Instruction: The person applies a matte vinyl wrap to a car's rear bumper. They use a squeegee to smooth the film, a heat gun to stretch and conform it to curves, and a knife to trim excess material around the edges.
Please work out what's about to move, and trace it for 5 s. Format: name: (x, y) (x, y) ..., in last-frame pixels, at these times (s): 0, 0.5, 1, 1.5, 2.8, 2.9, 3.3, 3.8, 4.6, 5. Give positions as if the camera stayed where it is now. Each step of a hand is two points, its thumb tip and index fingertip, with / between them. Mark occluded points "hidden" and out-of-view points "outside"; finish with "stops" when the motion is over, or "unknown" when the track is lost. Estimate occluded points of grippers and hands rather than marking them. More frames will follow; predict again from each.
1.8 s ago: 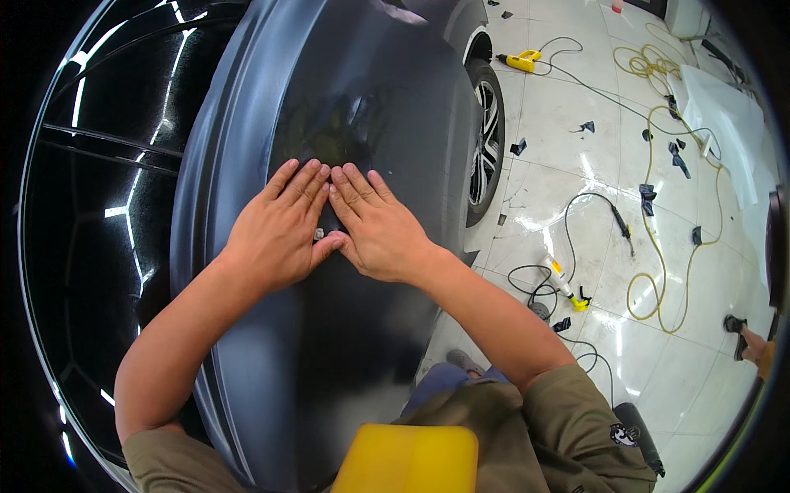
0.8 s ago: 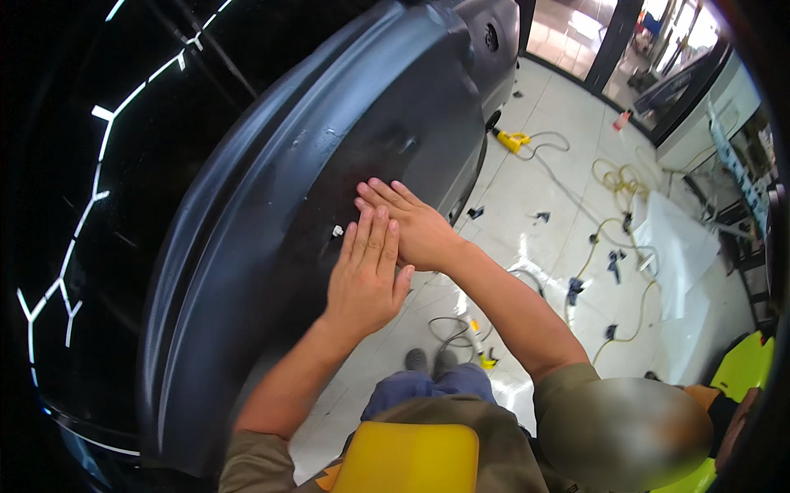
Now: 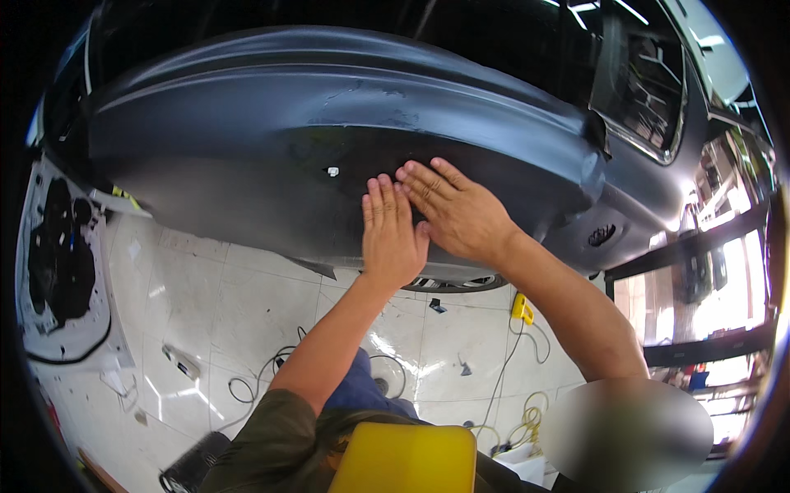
left hand: (419, 225)/(394, 185) (438, 223)/(405, 190) (417, 206)/(381, 179) unknown
right hand: (420, 225)/(404, 182) (437, 218)/(412, 181) (418, 206)/(387, 173) (417, 204)/(385, 167) (414, 200)/(388, 165) (421, 209)/(397, 172) (410, 192)/(381, 157) (421, 202)/(394, 167) (410, 199)/(377, 161) (398, 180)/(356, 153)

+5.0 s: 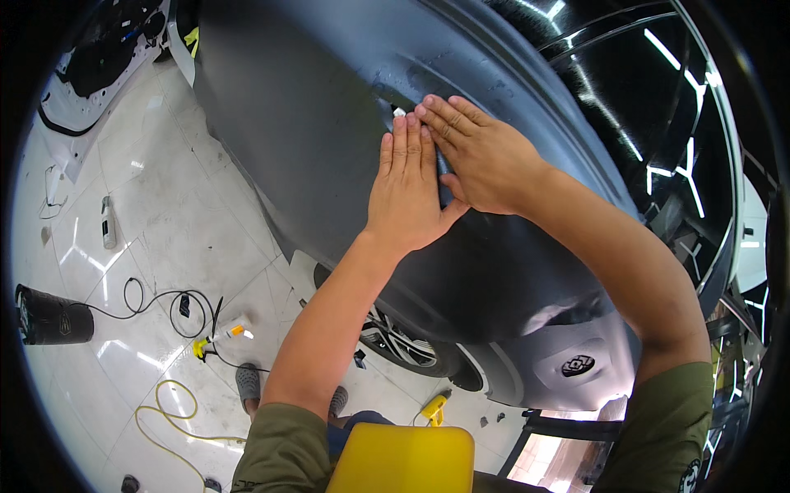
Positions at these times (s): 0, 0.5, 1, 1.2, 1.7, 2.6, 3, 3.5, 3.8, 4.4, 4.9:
yellow plastic squeegee: (404, 460) (404, 460) (404, 460) (404, 460) (404, 460) (481, 350) (458, 408) (529, 345) (517, 188) (517, 225) (565, 238)
left hand: (467, 193)/(422, 127) (459, 200)/(424, 139) (452, 200)/(425, 149) (454, 212)/(435, 166) (461, 201)/(448, 135) (455, 227)/(445, 151) (509, 235)/(467, 177) (495, 269)/(473, 216) (435, 284)/(412, 245) (492, 228)/(479, 179) (504, 235)/(495, 192)
right hand: (444, 173)/(427, 119) (445, 180)/(427, 129) (446, 181)/(433, 138) (456, 200)/(445, 157) (506, 236)/(494, 200) (509, 351)/(516, 337) (477, 403)/(481, 391) (542, 340)/(546, 330) (520, 195)/(536, 195) (524, 227)/(540, 225) (568, 227)/(579, 222)

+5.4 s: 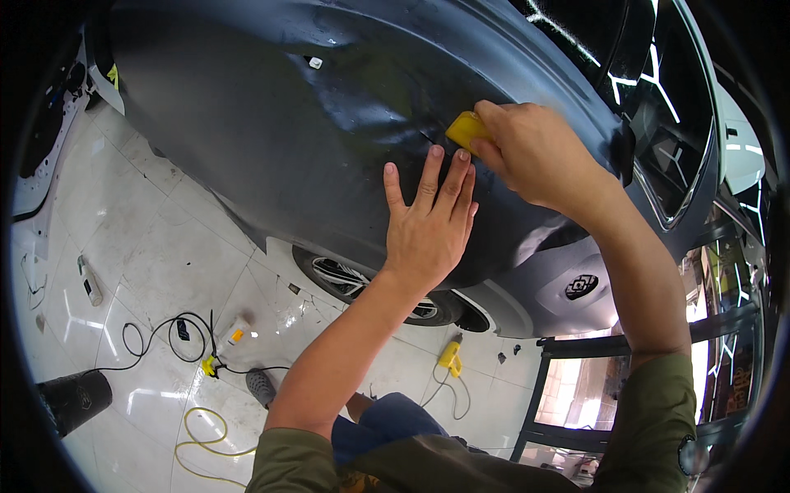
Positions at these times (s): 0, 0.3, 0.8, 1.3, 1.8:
yellow plastic squeegee: (473, 134) (503, 162) (517, 218) (451, 161) (529, 149)
left hand: (470, 209)/(470, 171) (462, 217)/(471, 184) (395, 188)/(418, 163) (375, 183)/(375, 140) (418, 128)/(382, 77)
right hand: (485, 138)/(493, 125) (499, 152)/(517, 147) (516, 214)/(525, 206) (447, 166)/(461, 162) (530, 129)/(521, 119)

